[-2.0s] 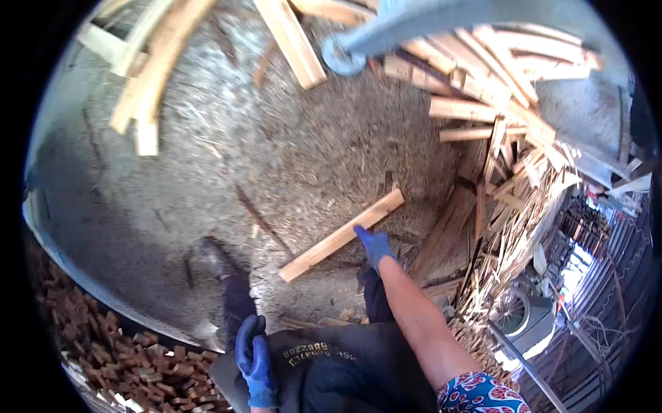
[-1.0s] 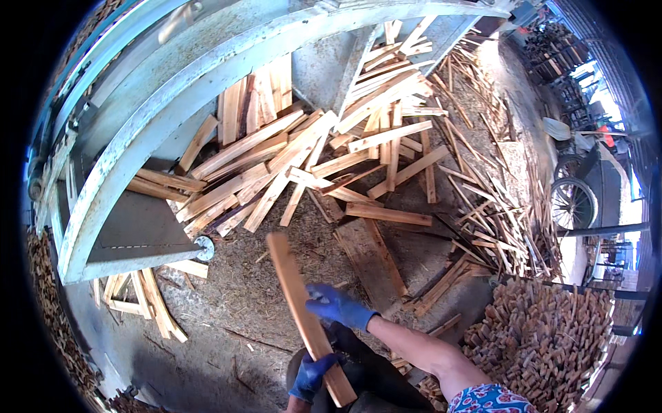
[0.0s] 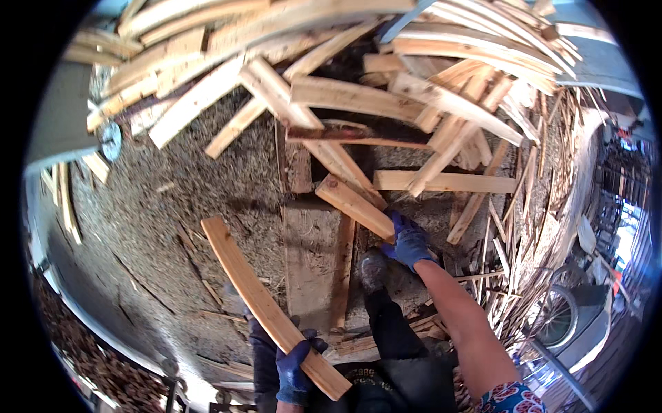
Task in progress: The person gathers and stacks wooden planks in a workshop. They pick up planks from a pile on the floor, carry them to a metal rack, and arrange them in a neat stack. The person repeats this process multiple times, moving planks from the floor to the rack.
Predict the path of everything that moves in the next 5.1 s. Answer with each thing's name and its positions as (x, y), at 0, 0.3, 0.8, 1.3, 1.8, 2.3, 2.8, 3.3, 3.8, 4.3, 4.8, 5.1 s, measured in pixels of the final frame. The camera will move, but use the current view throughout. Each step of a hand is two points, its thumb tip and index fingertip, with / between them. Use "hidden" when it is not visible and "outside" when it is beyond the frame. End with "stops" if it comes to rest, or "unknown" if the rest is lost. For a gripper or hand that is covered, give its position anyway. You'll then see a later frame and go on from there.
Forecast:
light wooden plank: (264, 310) (283, 301) (288, 238) (274, 233) (262, 249) (248, 233) (269, 232) (261, 226) (269, 232) (269, 224) (273, 227) (263, 236)
orange-toned wooden plank: (367, 213) (376, 259) (294, 278) (283, 282) (273, 295) (265, 284) (273, 284) (277, 273) (289, 276) (289, 266) (297, 276) (280, 276)
knotty wooden plank: (310, 129) (310, 129) (310, 129) (321, 216) (280, 244) (272, 246) (270, 252) (285, 234) (296, 240) (306, 228) (302, 234) (294, 238)
long pale wooden slat: hidden hidden hidden hidden (400, 125) (436, 269) (304, 208) (312, 137) (541, 182) (459, 92) stops
dark bark-edged wood strip: (357, 137) (357, 137) (357, 137) (357, 137) (364, 158) (367, 214) hidden hidden hidden hidden hidden hidden
narrow pale wooden slat: (460, 108) (460, 108) (460, 108) (460, 108) (460, 108) (460, 108) (460, 108) (460, 108) (460, 108) (432, 173) hidden hidden
left hand: (305, 346)/(296, 328) (328, 336)/(320, 323) (328, 328)/(342, 318) (329, 334)/(335, 313) (300, 335)/(311, 315) (314, 329)/(313, 308) (328, 320)/(328, 302) (316, 328)/(312, 309) (318, 318)/(318, 303) (316, 323)/(316, 314) (320, 317)/(320, 303) (315, 326)/(314, 319)
right hand: (385, 242)/(398, 215) (386, 281)/(388, 261) (320, 249)/(329, 219) (365, 256)/(364, 244) (376, 145)/(367, 149) (392, 190)/(374, 191) (566, 302)/(578, 283) (331, 199)/(349, 179) (528, 191)/(529, 181) (443, 205)/(457, 183) (534, 125)/(545, 114) (453, 190)/(448, 189)

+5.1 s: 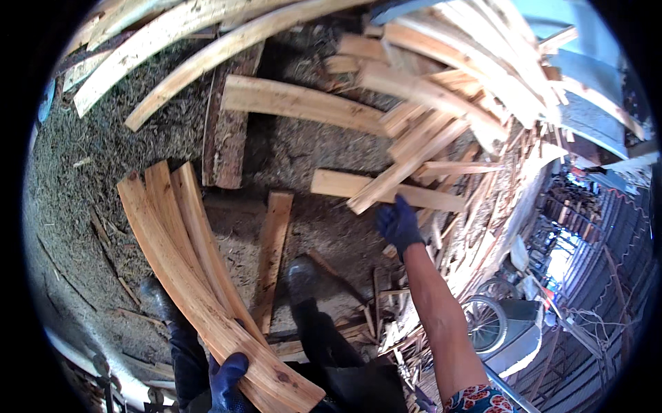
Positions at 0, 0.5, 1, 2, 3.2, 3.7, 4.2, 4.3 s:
light wooden plank: (178, 237) (183, 239) (168, 211) hidden hidden hidden hidden hidden
orange-toned wooden plank: (197, 299) (204, 295) (187, 277) (167, 259) hidden hidden hidden hidden
knotty wooden plank: (212, 258) (214, 253) (209, 250) (202, 244) hidden hidden hidden hidden
smooth flat tan plank: (388, 191) (487, 278) (189, 311) (129, 325) hidden hidden hidden hidden
wide speckled wooden plank: (303, 103) (303, 103) (303, 103) (277, 319) (126, 318) (84, 316) (149, 281) (149, 290)
broad thick wooden plank: outside outside outside outside outside hidden (111, 251) (101, 243)
left hand: (240, 353)/(238, 339) (247, 355)/(241, 328) (218, 341)/(242, 320) (233, 354)/(238, 325) (220, 351)/(202, 292) (207, 368)/(180, 316) (239, 304)/(222, 289) (239, 311)/(229, 294)
right hand: (400, 201)/(394, 199) (463, 280)/(471, 271) (245, 334)/(245, 290) outside/(352, 366) (349, 9)/outside (244, 356)/(249, 256) (267, 280)/(259, 249) (288, 247)/(291, 230)

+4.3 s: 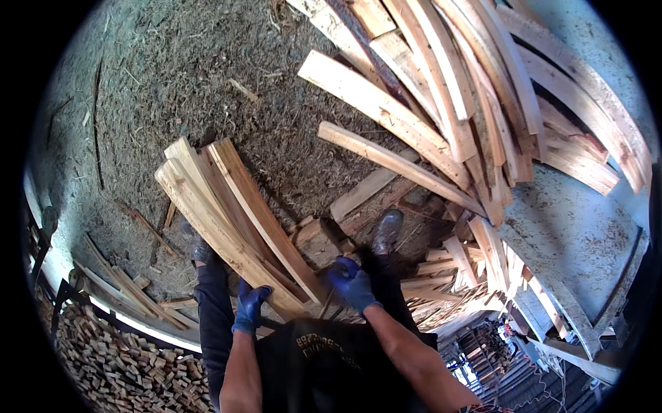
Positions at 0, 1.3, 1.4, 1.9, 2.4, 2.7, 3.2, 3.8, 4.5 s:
thin wooden slat: (401, 165) (401, 165) (401, 165) (401, 165) (405, 165) (397, 163) (394, 162) (341, 131) hidden
wide pale wooden plank: (385, 108) (385, 108) (385, 108) (385, 108) (385, 108) (373, 116) (398, 123) stops
left hand: (265, 290)/(257, 270) (223, 291)/(228, 284) (215, 290)/(223, 282) (209, 289)/(221, 281) (215, 292)/(220, 284) (257, 288)/(253, 272) (294, 291)/(295, 278) (308, 290)/(307, 275) (373, 159)/(366, 148)
right hand: (330, 273)/(334, 262) (351, 248)/(349, 251) (353, 243)/(351, 247) (353, 244)/(343, 238) (425, 199)/(434, 171) (426, 187)/(425, 169) (420, 178)/(418, 164) (378, 192)/(390, 151) (425, 103)/(453, 61)

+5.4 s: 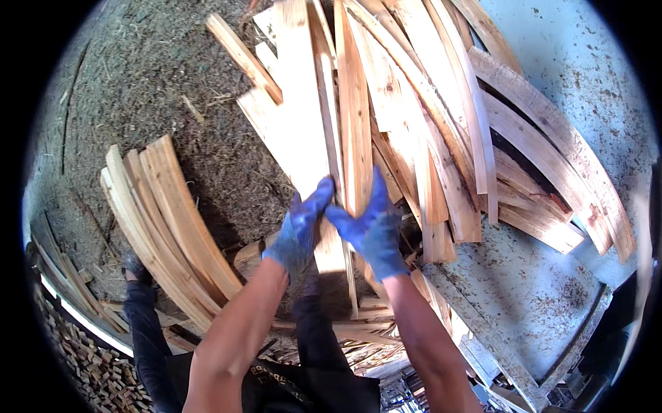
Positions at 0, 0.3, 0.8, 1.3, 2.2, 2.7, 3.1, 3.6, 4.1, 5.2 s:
wide pale wooden plank: (290, 155) (322, 279) (265, 337) hidden hidden hidden hidden hidden hidden hidden
straight pale wooden plank: (305, 124) (345, 264) (250, 269) (150, 238) (137, 228) (153, 232) stops
tan wooden plank: (355, 124) (388, 250) (291, 276) (223, 244) (194, 173) stops
broad light wooden plank: hidden hidden (319, 137) (319, 137) (319, 137) (319, 137) (225, 196) (198, 220) stops
narrow orange wood strip: (246, 60) (246, 60) (246, 60) (246, 60) (246, 60) (246, 60) (246, 60) (249, 81) (183, 109) (322, 236)
left hand: (326, 189)/(335, 184) (349, 348)/(356, 334) (275, 283)/(275, 260) (188, 300)/(180, 266) (164, 270)/(161, 253) (181, 268)/(171, 253) (171, 319)/(158, 300) (149, 305)/(150, 282) (159, 297)/(167, 276) (182, 298)/(191, 280)
right hand: (335, 214)/(381, 171) (379, 385)/(387, 343) (321, 309)/(316, 293) (250, 282)/(256, 275) (264, 295)/(267, 291) (362, 236)/(384, 212) (280, 309)/(287, 298) (284, 141)/(303, 107) (284, 183)/(296, 176) (346, 309)/(361, 296)

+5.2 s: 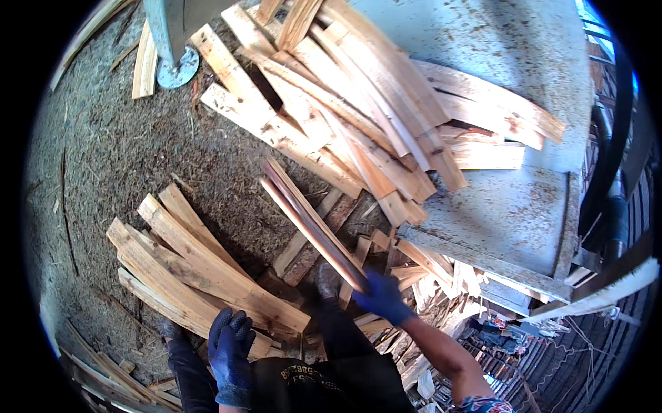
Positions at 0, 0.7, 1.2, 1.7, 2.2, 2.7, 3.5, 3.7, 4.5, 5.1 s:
bunch of wooden planks: hidden hidden hidden (311, 154) (302, 155) (351, 297) (199, 262) (199, 262) (199, 262) hidden
bunch of pale planks: hidden hidden hidden hidden hidden (290, 191) (290, 191) (304, 163) (346, 264) (198, 280)
left hand: (225, 328)/(227, 313) (282, 271)/(282, 260) (369, 205)/(357, 198) (303, 253)/(298, 237) (342, 257)/(313, 234) (379, 409)/(372, 387) (284, 309)/(269, 288) (303, 241)/(281, 225) (375, 339)/(363, 337) outside
right hand: (359, 295)/(367, 281) (436, 222)/(439, 213) (403, 223)/(400, 229) (376, 268)/(372, 267) (304, 212)/(332, 156) (420, 375)/(409, 346) (354, 219)/(361, 203) (339, 210)/(338, 197) (394, 320)/(378, 312) (259, 333)/(262, 290)

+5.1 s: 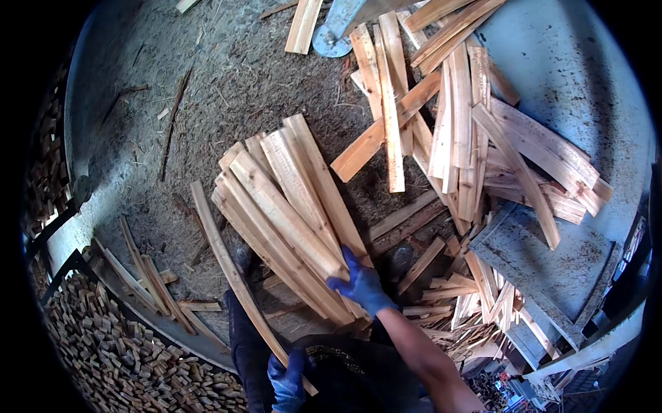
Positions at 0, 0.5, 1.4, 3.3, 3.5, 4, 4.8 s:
flat orange plank: (381, 129) (381, 129) (399, 188) (277, 217) stops
rough-edged pale slat: (390, 108) (390, 108) (435, 168) hidden hidden hidden hidden
knotted yellowish plank: (366, 70) (366, 70) (366, 70) (343, 59) (340, 86) (365, 150) (365, 150)
pinkish wooden plank: hidden hidden hidden hidden (445, 90) (445, 90) (369, 219)
left hand: (299, 353)/(299, 352) (379, 337)/(379, 324) (382, 245)/(374, 250) (313, 267)/(313, 257) (306, 265)/(308, 254) (311, 260)/(312, 250) (328, 261)/(325, 244)
right hand: (333, 284)/(350, 250) (364, 287)/(356, 270) (424, 270)/(423, 267) (369, 113)/(393, 83) (371, 155)/(390, 120) (424, 216)/(439, 195) (399, 288)/(400, 270)

